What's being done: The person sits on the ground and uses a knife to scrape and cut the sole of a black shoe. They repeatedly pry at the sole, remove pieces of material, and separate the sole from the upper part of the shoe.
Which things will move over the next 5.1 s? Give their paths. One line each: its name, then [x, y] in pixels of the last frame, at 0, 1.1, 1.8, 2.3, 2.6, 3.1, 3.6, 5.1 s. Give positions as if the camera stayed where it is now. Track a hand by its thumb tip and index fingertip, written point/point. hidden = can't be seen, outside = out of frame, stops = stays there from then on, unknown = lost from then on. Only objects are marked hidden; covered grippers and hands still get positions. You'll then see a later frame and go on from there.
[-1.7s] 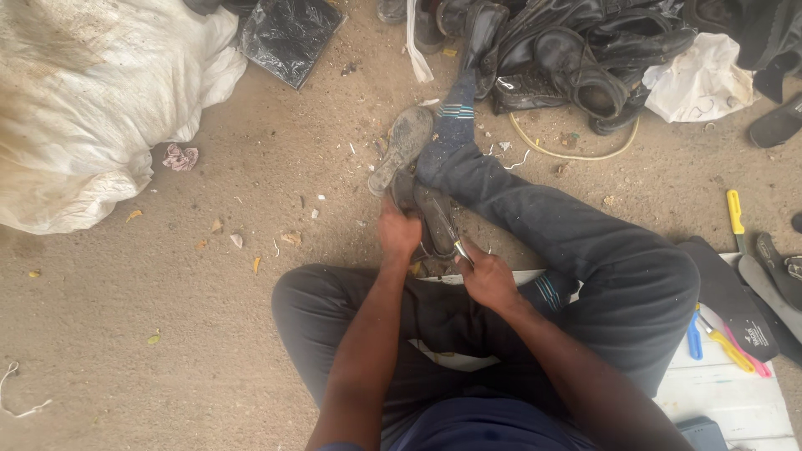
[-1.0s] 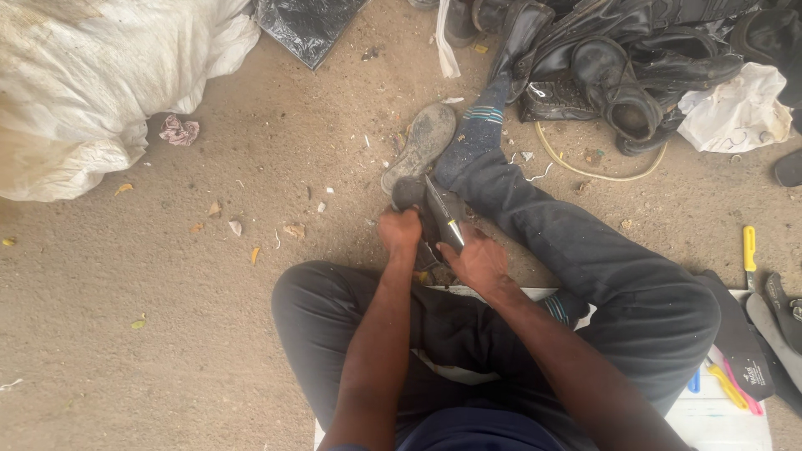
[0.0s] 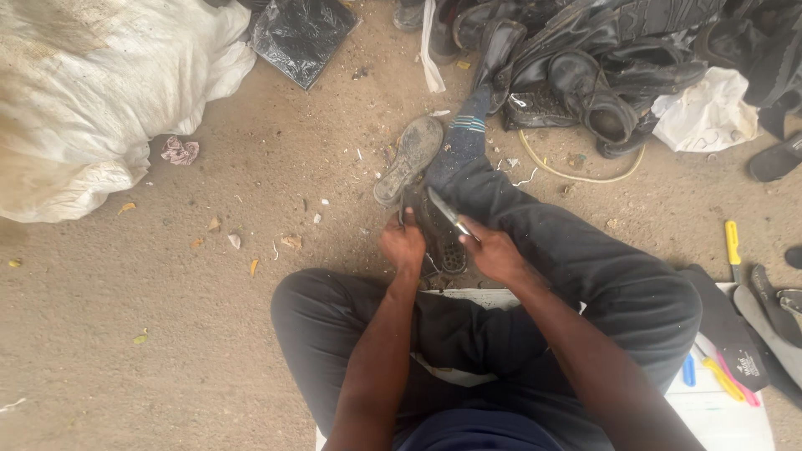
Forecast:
knife with yellow handle: [454, 219] [446, 238] [442, 249] [473, 313] [494, 257] [499, 242] [490, 235] [476, 252]
dark worn shoe upper: [411, 209] [419, 234] [415, 253] [390, 296] [323, 259] hidden hidden hidden
dark sole with grid heel: [445, 238] [445, 238] [445, 238] [445, 238] [445, 238] [446, 231] [376, 229] hidden
tan worn outsole: [409, 159] [409, 159] [409, 159] [409, 159] [409, 159] [409, 159] [409, 159] [402, 234]
left hand: [410, 207]/[409, 214] [409, 231]/[409, 238] [400, 256]/[402, 256] [371, 296]/[378, 290] [331, 258]/[316, 252] [466, 210]/[440, 201] [353, 233]/[350, 232] [436, 232]/[411, 204]
right hand: [466, 236]/[466, 214] [460, 255]/[453, 235] [462, 274]/[454, 257] [487, 307]/[476, 292] [501, 281]/[504, 261] [507, 270]/[511, 248] [499, 263]/[503, 241] [485, 275]/[490, 256]

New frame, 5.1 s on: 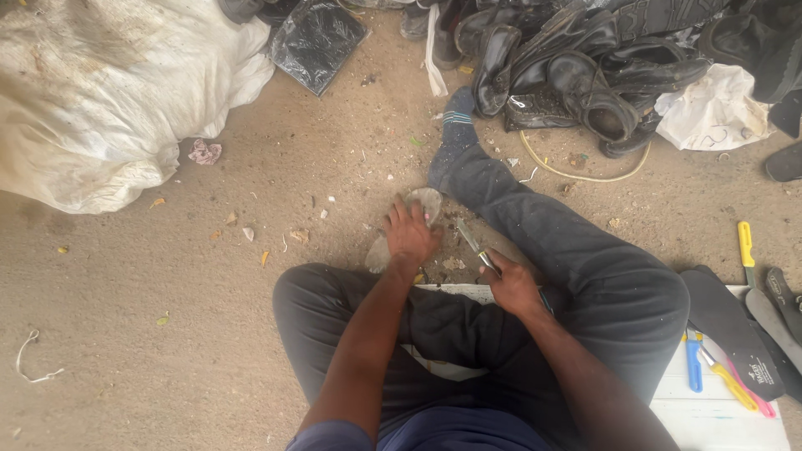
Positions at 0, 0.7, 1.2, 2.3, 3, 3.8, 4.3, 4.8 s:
knife with yellow handle: [477, 248] [498, 238] stops
tan worn outsole: [403, 229] [421, 227] [357, 226] [412, 213] [412, 213] [412, 213] [404, 200] hidden
grey sole with grid pattern: hidden [430, 219] [424, 232] [480, 237] [487, 210] [318, 189] [335, 189] [339, 194]
left hand: [436, 228]/[412, 200] [438, 242]/[400, 203] [335, 206]/[352, 218] [419, 245]/[425, 234] [400, 186]/[392, 189] [297, 175]/[301, 176] [316, 180]/[317, 179] [325, 182]/[326, 185]
right hand: [482, 269]/[489, 251] [442, 204]/[429, 205] [449, 208]/[455, 206] [524, 241]/[518, 239] [524, 233]/[523, 229] [439, 210]/[445, 203] [401, 212]/[424, 173] [632, 210]/[671, 171]

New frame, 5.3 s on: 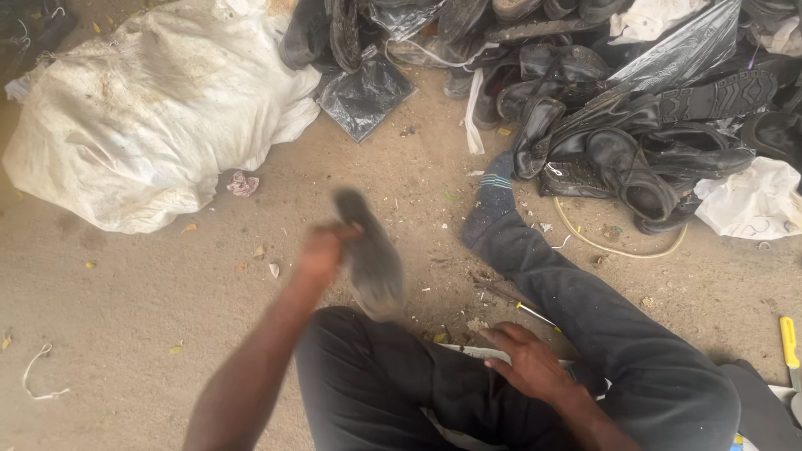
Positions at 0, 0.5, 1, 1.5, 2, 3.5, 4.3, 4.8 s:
knife with yellow handle: [521, 307] [502, 309] [497, 302] [501, 301] [507, 312] [452, 263] [449, 271] [445, 276]
black leather shoe upper: [535, 135] [535, 135] [536, 141] [424, 249] [422, 240] [436, 239] [434, 243] [433, 245]
left hand: [335, 218]/[336, 209] [478, 194]/[472, 186] [537, 128]/[538, 103] [408, 262]/[386, 257] [413, 257]/[404, 247] [429, 267]/[431, 256] [428, 263]/[426, 254] [426, 264]/[424, 256]
right hand: [497, 360]/[496, 329] [520, 335]/[519, 312] [511, 335]/[506, 315] [504, 323]/[505, 303] [515, 334]/[519, 314] [456, 277]/[461, 266] [459, 293]/[462, 278] [444, 281]/[444, 287]

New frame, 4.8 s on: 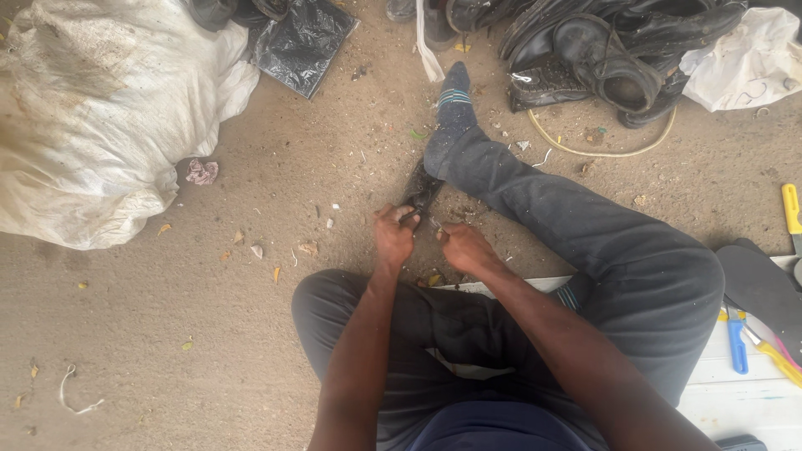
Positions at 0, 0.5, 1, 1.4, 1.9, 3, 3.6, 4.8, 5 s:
knife with yellow handle: [436, 227] [446, 237] [451, 251] [464, 262] [460, 266] [482, 255] [470, 249] [454, 251] [455, 277]
black leather shoe upper: [419, 197] [431, 206] [438, 213] [451, 214] [452, 210] [432, 235] [438, 230] [432, 226] [429, 221]
left hand: [416, 217]/[411, 209] [437, 225]/[431, 218] [448, 223]/[443, 215] [455, 221]/[452, 212] [449, 213]/[450, 207] [470, 236]/[469, 231] [458, 213]/[452, 207] [425, 194]/[423, 194] [418, 191]/[414, 195]
right hand: [437, 231]/[439, 237] [447, 250]/[449, 260] [455, 263]/[455, 264] [459, 267]/[465, 255] [451, 277]/[450, 270] [487, 266]/[491, 264] [473, 267]/[475, 251] [461, 267]/[467, 260] [459, 289]/[462, 276]

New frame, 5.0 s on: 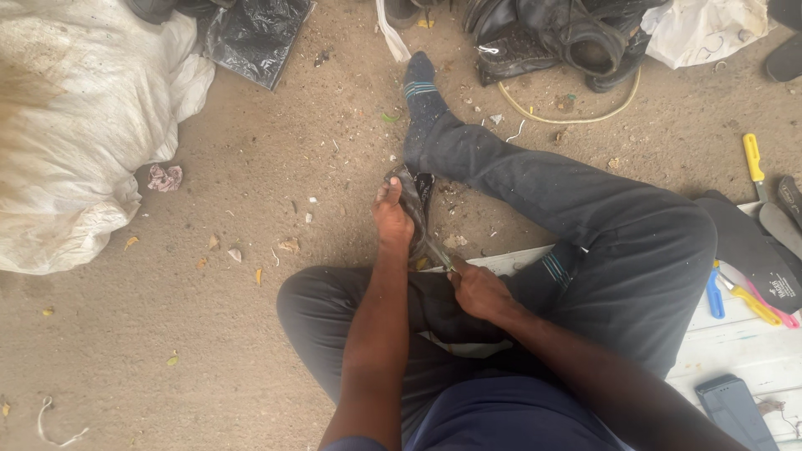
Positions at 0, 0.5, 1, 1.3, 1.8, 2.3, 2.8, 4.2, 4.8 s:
knife with yellow handle: [442, 257] [445, 233] [441, 255] [447, 257] [455, 239] [449, 207] [441, 201] [480, 234] [469, 240]
black leather shoe upper: [411, 204] [412, 187] [405, 195] [404, 199] [409, 203] [401, 201] [407, 203] [381, 213] [381, 213]
left hand: [397, 175]/[393, 179] [429, 195]/[400, 188] [420, 189]/[406, 203] [417, 189]/[415, 201] [414, 188]/[416, 189] [406, 184]/[395, 186] [416, 193]/[412, 195] [448, 233]/[450, 226] [446, 235]/[447, 232]
right hand: [448, 269]/[450, 256] [450, 242]/[451, 235] [442, 268]/[444, 262] [447, 276]/[457, 259] [456, 260]/[467, 242] [455, 222]/[453, 197] [447, 215]/[445, 194] [494, 248]/[492, 242] [474, 259]/[474, 252]

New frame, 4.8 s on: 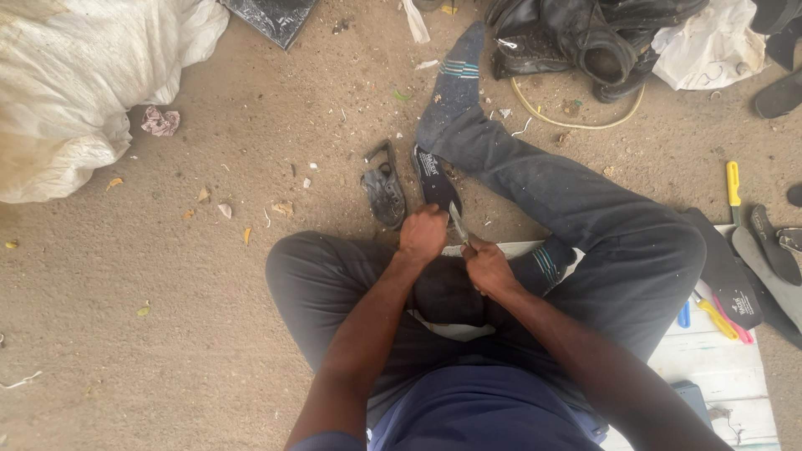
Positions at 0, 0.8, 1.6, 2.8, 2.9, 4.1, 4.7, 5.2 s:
knife with yellow handle: [461, 231] [447, 224] [431, 231] [462, 229] [469, 224] [450, 199] [441, 215] [431, 212]
black leather shoe upper: [383, 190] [383, 190] [383, 190] [381, 171] [342, 147] hidden hidden hidden
black sole with white logo: [437, 182] [437, 182] [437, 182] [437, 182] [437, 182] outside [397, 177] [395, 170]
left hand: [439, 223]/[440, 221] [443, 222]/[440, 218] [417, 194]/[416, 191] [380, 178]/[376, 173] [354, 147]/[353, 145] [151, 57]/[145, 42] [394, 194]/[376, 196] [400, 198]/[395, 203]
right hand: [464, 248]/[464, 243] [451, 253]/[452, 246] [434, 253]/[440, 238] [462, 248]/[457, 242] [469, 245]/[465, 236] [453, 223]/[449, 210] [449, 230]/[443, 234] [442, 227]/[438, 214]

